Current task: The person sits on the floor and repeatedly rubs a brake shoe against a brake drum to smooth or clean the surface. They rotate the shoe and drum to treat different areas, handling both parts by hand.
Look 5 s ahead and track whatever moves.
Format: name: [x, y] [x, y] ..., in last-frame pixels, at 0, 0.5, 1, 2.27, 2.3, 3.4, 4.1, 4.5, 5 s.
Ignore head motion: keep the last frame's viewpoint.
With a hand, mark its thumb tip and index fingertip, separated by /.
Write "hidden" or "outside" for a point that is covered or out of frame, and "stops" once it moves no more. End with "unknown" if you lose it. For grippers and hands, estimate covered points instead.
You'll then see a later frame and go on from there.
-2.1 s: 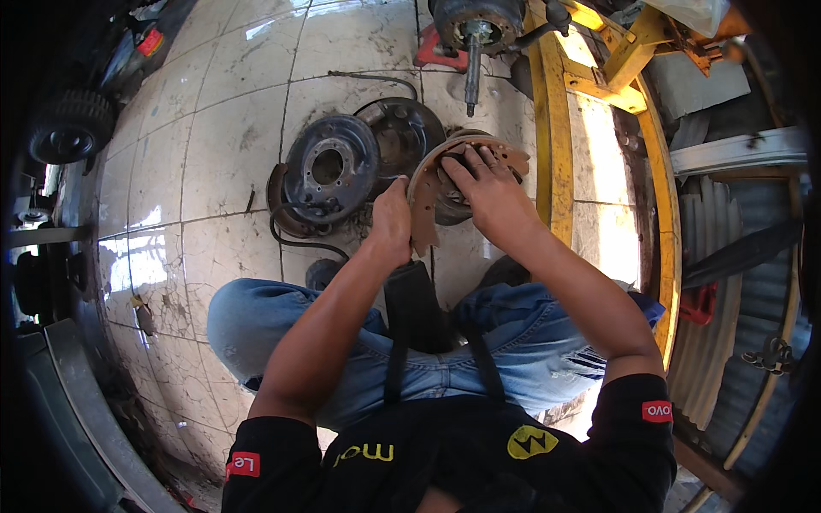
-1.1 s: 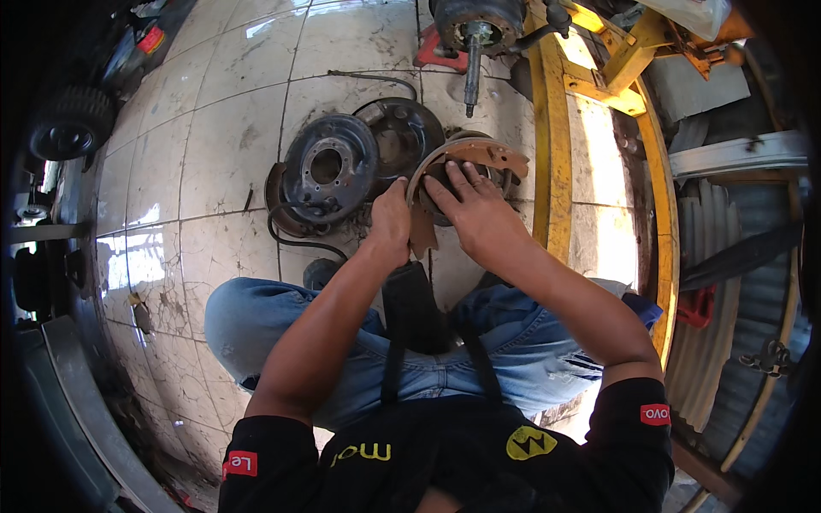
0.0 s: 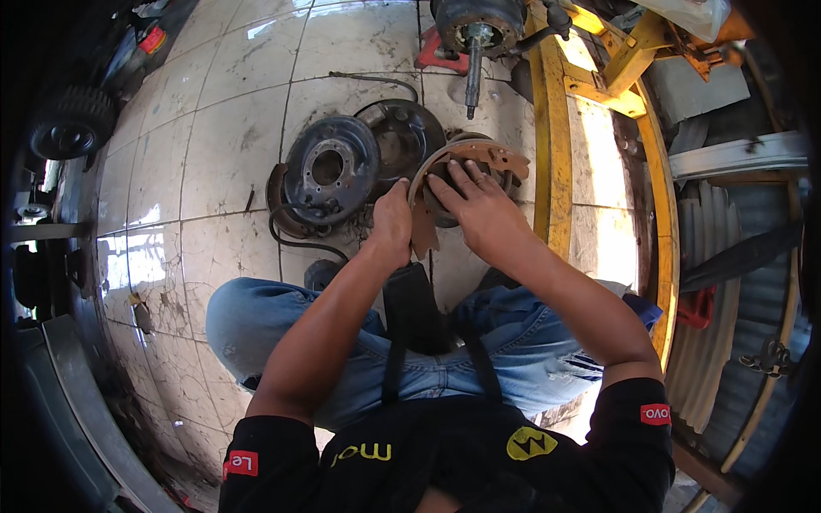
brown sandpaper piece: [445, 177] [455, 169] [461, 168] [449, 174] [455, 169] [450, 172] [456, 172] [444, 181] [451, 179]

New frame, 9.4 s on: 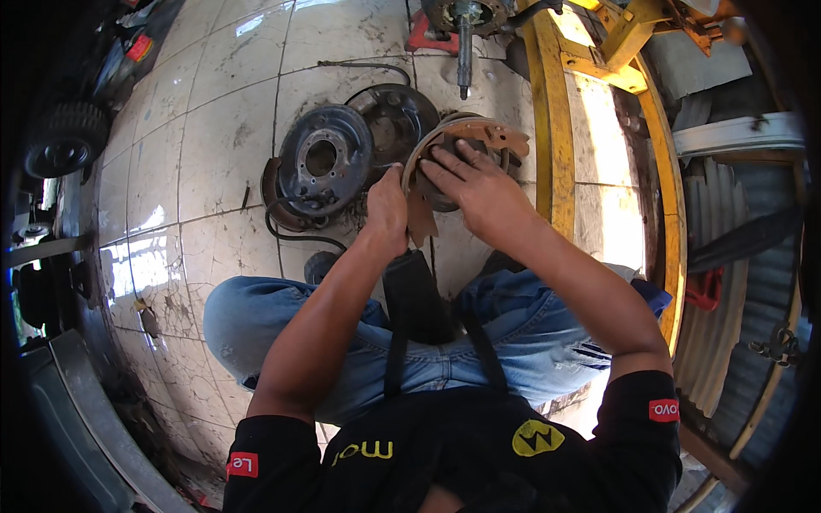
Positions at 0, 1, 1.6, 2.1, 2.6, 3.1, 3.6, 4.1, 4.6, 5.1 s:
rusty curved brake shoe: [430, 139] [431, 137] [439, 129] [466, 131] [458, 130] [464, 140] [458, 134] [434, 110] [439, 155] [431, 163]
brown sandpaper piece: [441, 159] [453, 150] [525, 109] [535, 108] [536, 116] [532, 117] [533, 119] [532, 117] [507, 122] [481, 148]
left hand: [398, 164]/[421, 167] [396, 158]/[423, 164] [423, 174]/[418, 154] [463, 170]/[434, 147] [456, 170]/[427, 150] [461, 180]/[434, 156] [464, 179]/[432, 160] [428, 151]/[418, 143] [422, 178]/[426, 180] [393, 162]/[433, 171]
right hand: [461, 188]/[434, 158] [464, 185]/[438, 154] [541, 148]/[525, 106] [563, 157]/[534, 109] [563, 162]/[535, 116] [557, 158]/[532, 117] [551, 160]/[532, 120] [559, 161]/[529, 116] [527, 156]/[509, 117] [493, 183]/[472, 150]

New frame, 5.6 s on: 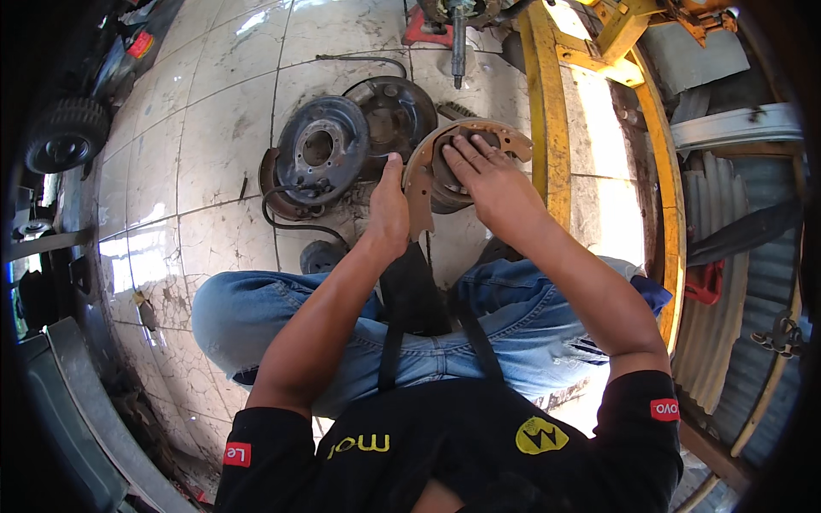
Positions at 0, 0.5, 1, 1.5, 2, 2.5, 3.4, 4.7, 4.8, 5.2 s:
rusty curved brake shoe: [432, 140] [437, 144] [422, 136] [400, 120] [423, 145] [423, 139] [421, 145] [430, 146] stops
brown sandpaper piece: [459, 151] [546, 118] [516, 113] [495, 86] [506, 108] [507, 111] [483, 135] [467, 147] [467, 149] [461, 156]
left hand: [392, 155]/[425, 159] [407, 151]/[424, 163] [392, 150]/[410, 156] [366, 148]/[391, 144] [389, 173]/[416, 177] [391, 168]/[416, 178] [396, 144]/[415, 164] [406, 152]/[426, 178] [407, 152]/[428, 177] [406, 161]/[431, 171]
right hand: [473, 188]/[444, 154] [548, 143]/[543, 112] [512, 139]/[506, 114] [487, 108]/[485, 86] [502, 129]/[497, 108] [523, 151]/[506, 109] [499, 164]/[479, 130] [471, 175]/[456, 142] [472, 175]/[456, 142] [462, 184]/[447, 155]

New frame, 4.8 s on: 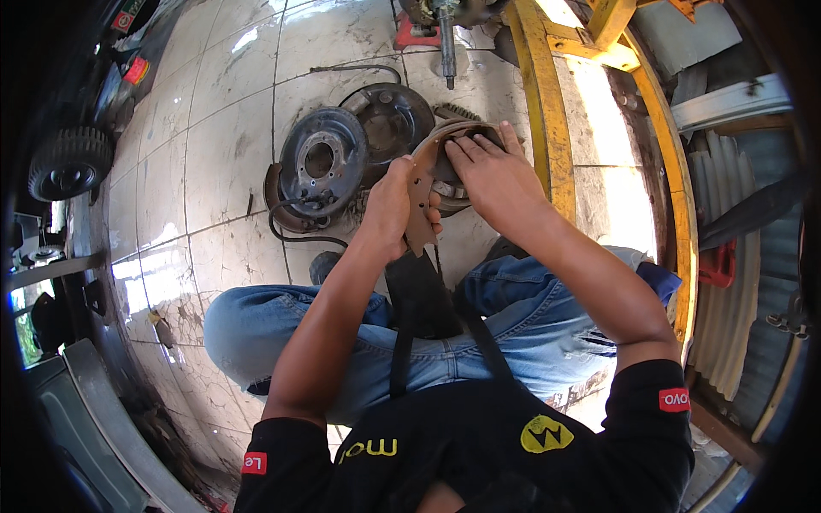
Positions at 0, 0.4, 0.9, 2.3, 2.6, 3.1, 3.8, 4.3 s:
brown sandpaper piece: [464, 149] [458, 156] [462, 153] [469, 149] [462, 150] [450, 163] [469, 150] [453, 162]
left hand: [403, 157]/[428, 181] [404, 166]/[431, 174] [404, 164]/[427, 174] [412, 165]/[436, 168] [409, 162]/[433, 165] [407, 162]/[434, 159] [406, 165]/[428, 166] [406, 163]/[432, 160]
right hand: [472, 175]/[453, 143] [462, 185]/[444, 156] [465, 185]/[447, 154] [464, 180]/[445, 147] [459, 185]/[438, 151] [450, 202]/[429, 168] [454, 188]/[439, 154] [444, 206]/[424, 173]

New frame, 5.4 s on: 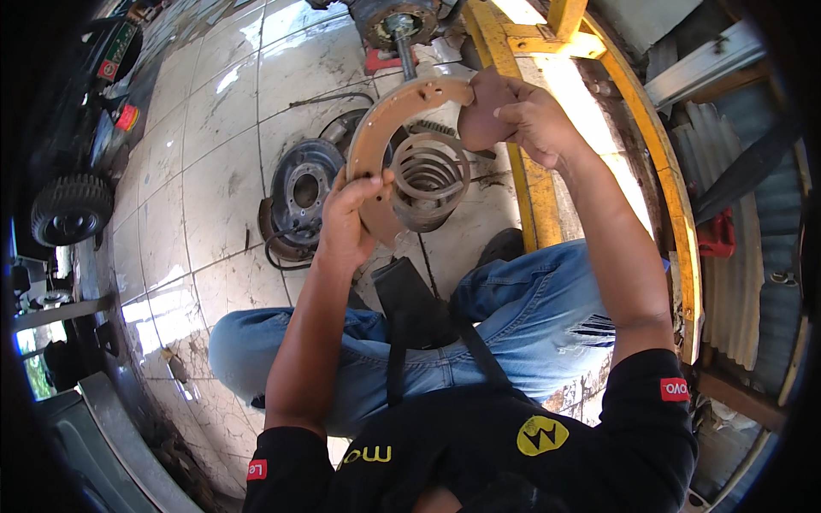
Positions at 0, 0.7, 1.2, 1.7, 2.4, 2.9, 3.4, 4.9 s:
rusty curved brake shoe: [376, 124] [341, 152] [403, 118] [412, 134] [365, 219] [369, 228] [385, 225] [379, 229]
brown sandpaper piece: [485, 113] [471, 126] [487, 111] [483, 114] [446, 102] [425, 122] [453, 115] [418, 146]
left hand: [375, 180]/[377, 162] [368, 171]/[378, 167] [399, 200]/[390, 173] [401, 209]/[381, 183] [371, 204]/[384, 199] [372, 202]/[391, 201] [388, 213]/[400, 206] [386, 218]/[390, 204]
right hand: [497, 111]/[490, 87] [484, 123]/[473, 98] [503, 80]/[485, 71] [490, 89]/[471, 77] [462, 129]/[451, 99] [453, 160]/[413, 126] [460, 150]/[430, 112] [434, 180]/[396, 144]

